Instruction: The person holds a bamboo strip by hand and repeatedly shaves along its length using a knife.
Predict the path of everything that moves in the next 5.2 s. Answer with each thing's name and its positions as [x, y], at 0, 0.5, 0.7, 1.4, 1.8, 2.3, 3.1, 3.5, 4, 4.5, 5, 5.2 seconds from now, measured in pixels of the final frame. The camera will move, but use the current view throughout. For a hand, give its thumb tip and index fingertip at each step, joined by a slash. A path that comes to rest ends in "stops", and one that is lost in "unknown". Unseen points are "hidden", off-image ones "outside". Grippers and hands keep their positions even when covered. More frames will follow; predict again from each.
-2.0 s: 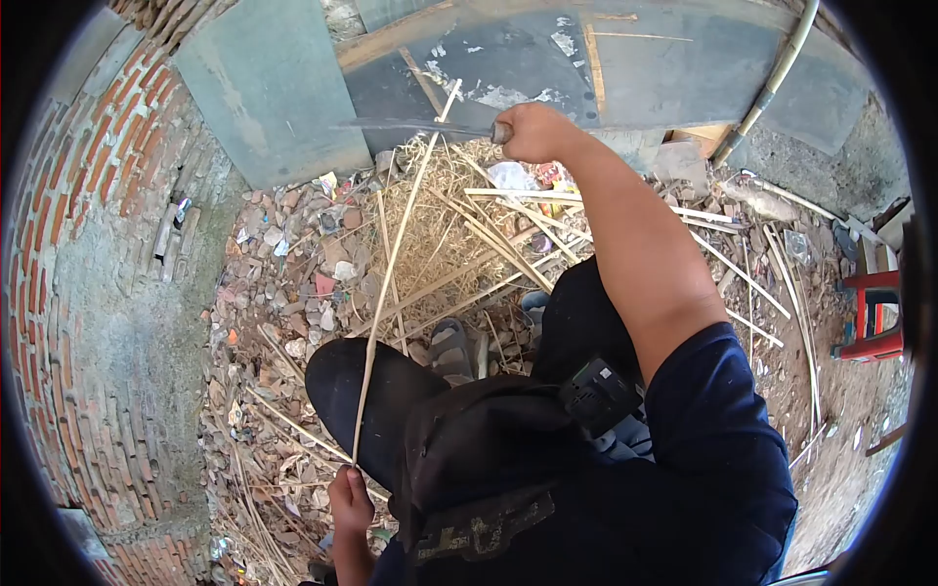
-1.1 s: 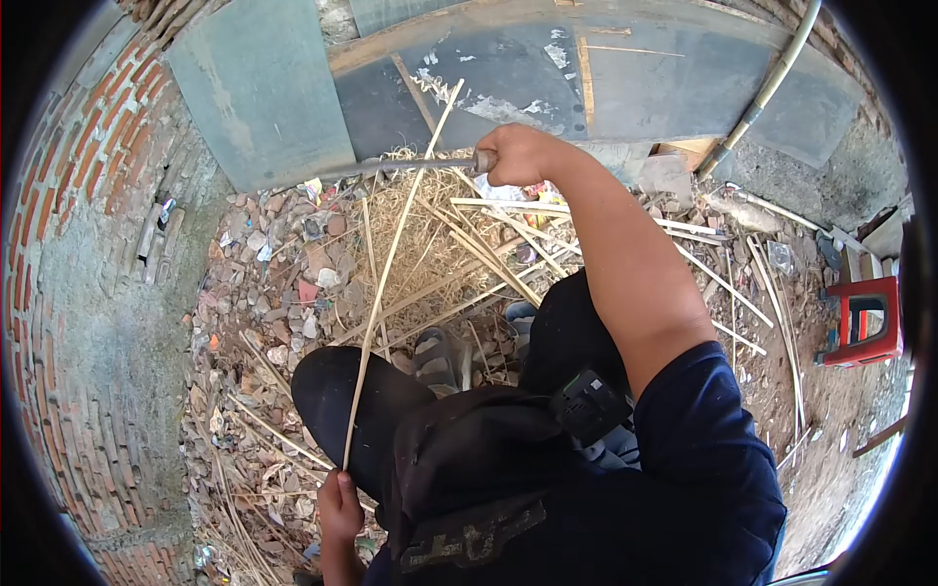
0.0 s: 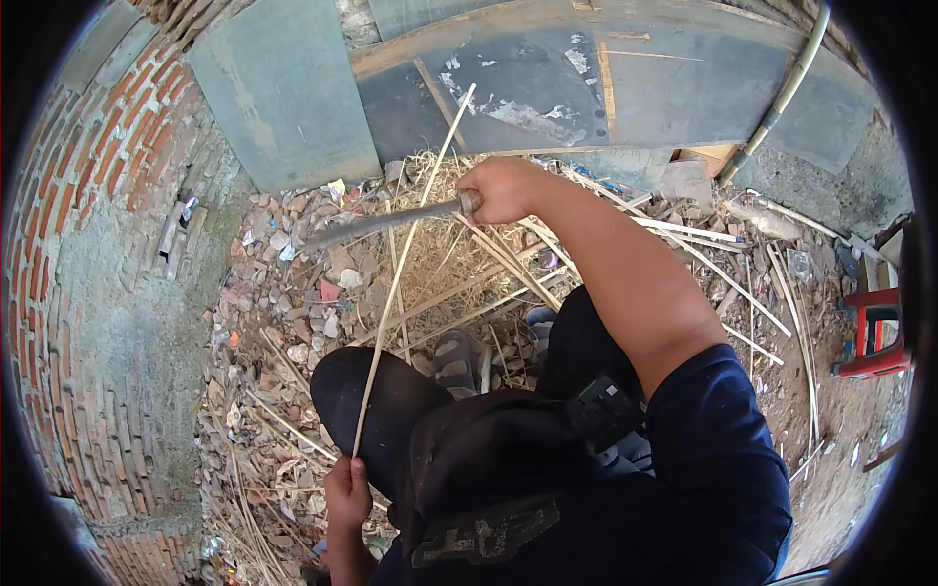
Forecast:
long pale bamboo strip: [399, 270] [402, 275] [392, 269] [366, 251] [370, 260] [394, 277] [402, 278] [390, 249] [399, 272] [398, 280] [395, 276] [393, 271]
long knife with wooden handle: [399, 218] [389, 222] [398, 190] [364, 255] [361, 228] [328, 253] [355, 220] [359, 283] [368, 271] [379, 222] [393, 203] [362, 264]
left hand: [358, 458]/[361, 477] [354, 458]/[356, 477] [350, 457]/[356, 477] [343, 455]/[356, 473] [344, 455]/[356, 476] [366, 458]/[357, 474] [353, 493]/[349, 501] [356, 471]/[365, 489] [361, 470]/[366, 483] stops
right hand: [475, 222]/[475, 204] [462, 233]/[465, 227] [464, 223]/[464, 217] [446, 247]/[447, 242] [444, 234]/[443, 227] [411, 262]/[396, 238] [445, 226]/[430, 197] [444, 261]/[434, 246] [448, 257]/[441, 249] [453, 245]/[450, 239] [461, 223]/[456, 218] [446, 259]/[441, 253]

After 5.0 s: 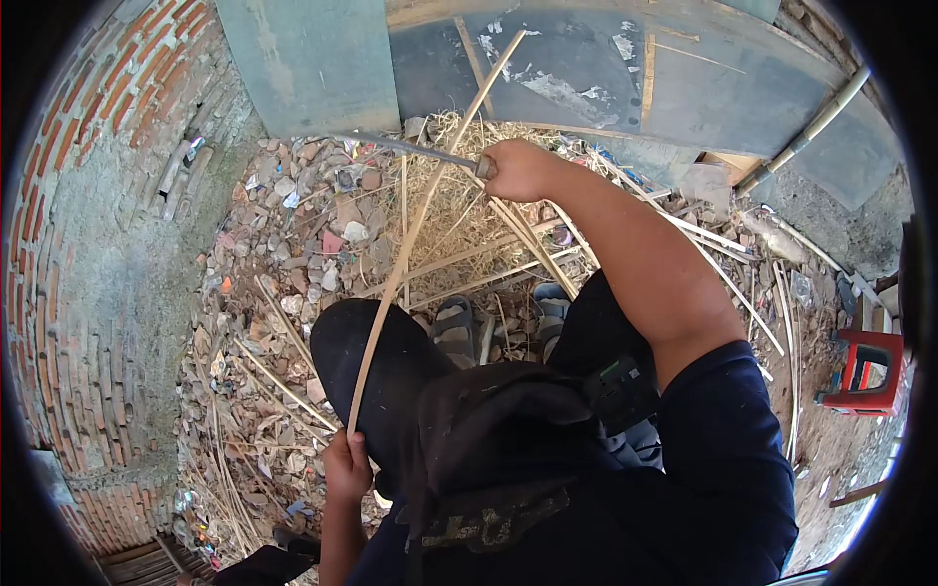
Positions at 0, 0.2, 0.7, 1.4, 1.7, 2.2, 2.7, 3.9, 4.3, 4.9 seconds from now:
long knife with wooden handle: [425, 152] [385, 211] [374, 228] [384, 186] [405, 157] [397, 160] [414, 146] [410, 99] [400, 111] [399, 110]
left hand: [356, 431]/[358, 446] [358, 431]/[358, 446] [356, 432]/[359, 445] [354, 437]/[351, 450] [350, 437]/[352, 447] [347, 439]/[352, 448] [345, 439]/[348, 449] [364, 462]/[350, 478] [356, 458]/[352, 476] [356, 448]/[362, 461]
right hand: [495, 182]/[489, 177] [477, 217]/[471, 210] [471, 213]/[466, 205] [473, 204]/[470, 196] [477, 192]/[476, 185] [481, 190]/[480, 184] [486, 185]/[486, 181] [468, 181]/[462, 174] [455, 190]/[443, 174] [451, 185]/[437, 164]

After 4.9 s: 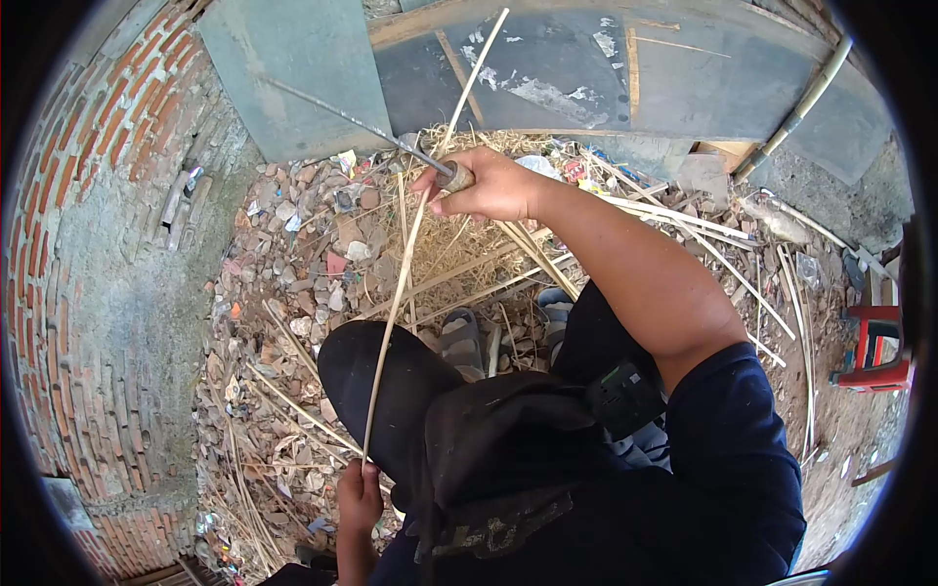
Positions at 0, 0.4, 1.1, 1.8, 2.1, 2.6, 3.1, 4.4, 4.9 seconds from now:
long pale bamboo strip: [415, 234] [402, 235] [406, 246] [402, 235] [413, 251] [418, 250] [413, 240] [415, 252] [419, 268]
long knife with wooden handle: [381, 135] [369, 224] [408, 160] [381, 240] [388, 224] [377, 263] [375, 266] [390, 256] [436, 163]
left hand: [369, 464]/[375, 476] [368, 462]/[378, 478] [367, 458]/[374, 471] [370, 458]/[373, 470] [371, 457]/[371, 469] [368, 457]/[371, 471] [365, 453]/[368, 470] [366, 448]/[363, 459] [359, 446]/[355, 460]
right hand: [439, 204]/[424, 184] [470, 210]/[457, 194] [484, 187]/[487, 183] [473, 222]/[472, 213] [478, 221]/[476, 213] [470, 244]/[465, 238] [467, 247]/[466, 235] [473, 232]/[469, 223] [496, 202]/[493, 196]

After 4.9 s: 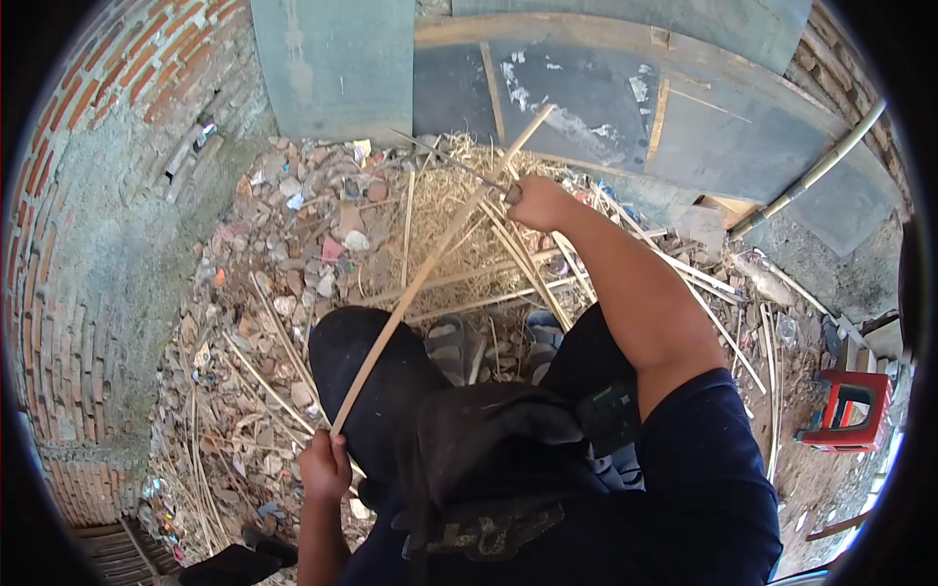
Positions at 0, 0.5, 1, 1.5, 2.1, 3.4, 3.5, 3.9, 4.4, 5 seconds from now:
long pale bamboo strip: [428, 267] [428, 257] [436, 239] [452, 225] [457, 209] [421, 261] [420, 260] [413, 253] [419, 260] [419, 248]
long knife with wooden handle: [466, 168] [456, 149] [501, 97] [497, 94] [448, 100] [398, 255] [402, 221] [390, 224] [400, 240] [395, 225]
left hand: [339, 434]/[331, 448] [337, 435]/[329, 451] [333, 442]/[329, 456] [341, 441]/[309, 423] [350, 398]/[339, 392] [339, 415]/[335, 424] [337, 414]/[335, 426] stops
right hand: [517, 217]/[513, 210] [512, 200]/[514, 194] [484, 171]/[490, 175] [480, 167]/[479, 173] [460, 192]/[463, 193] [479, 259]/[477, 252] [479, 245]/[478, 240] [468, 250]/[469, 243] [482, 240]/[483, 236] [479, 241]/[477, 234]

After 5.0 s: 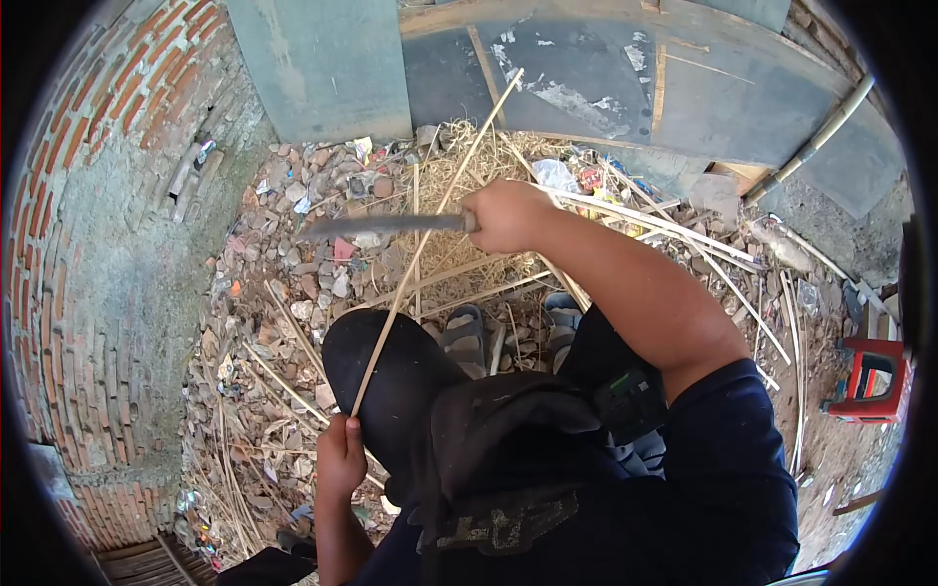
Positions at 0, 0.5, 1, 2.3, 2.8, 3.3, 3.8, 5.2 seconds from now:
long pale bamboo strip: [424, 243] [404, 216] [407, 220] [398, 212] [401, 222] [387, 228] [405, 236] [412, 233]
long knife with wooden handle: [396, 223] [404, 184] [400, 221] [396, 257] [399, 254] [379, 252] [383, 259] [384, 233]
right hand: [484, 231]/[481, 224] [488, 219]/[488, 205] [496, 226]/[498, 214] [498, 245]/[492, 223] [497, 242]/[495, 229] [474, 244]/[474, 233] [479, 253]/[476, 244] [478, 237]/[478, 229]

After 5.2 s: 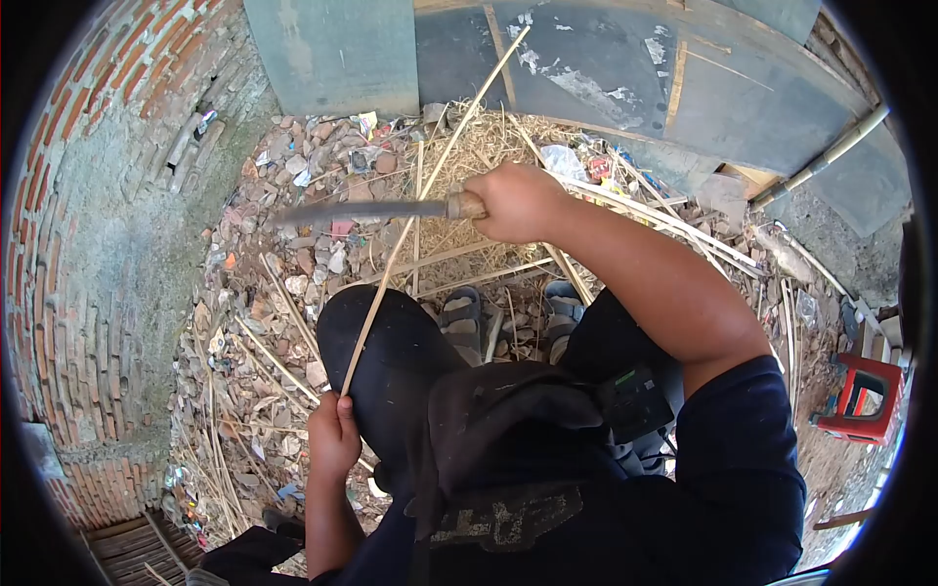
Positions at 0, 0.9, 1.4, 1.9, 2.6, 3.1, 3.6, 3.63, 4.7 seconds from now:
long knife with wooden handle: [387, 208] [446, 130] [452, 123] [423, 196] [417, 171] [438, 154] [419, 186] [416, 203] [420, 174]
left hand: [345, 394]/[346, 411] [345, 393]/[345, 411] [340, 393]/[342, 413] [341, 412]/[348, 433] [345, 408]/[346, 428] [339, 410]/[344, 430] [339, 410]/[345, 431] [341, 409]/[346, 429] [337, 402]/[342, 422]
right hand: [486, 218]/[485, 210] [518, 170]/[526, 171] [521, 162]/[526, 161] [520, 197]/[513, 192] [512, 193]/[507, 186] [529, 173]/[529, 172] [520, 201]/[517, 193] [520, 203]/[517, 195] [522, 192]/[510, 184]

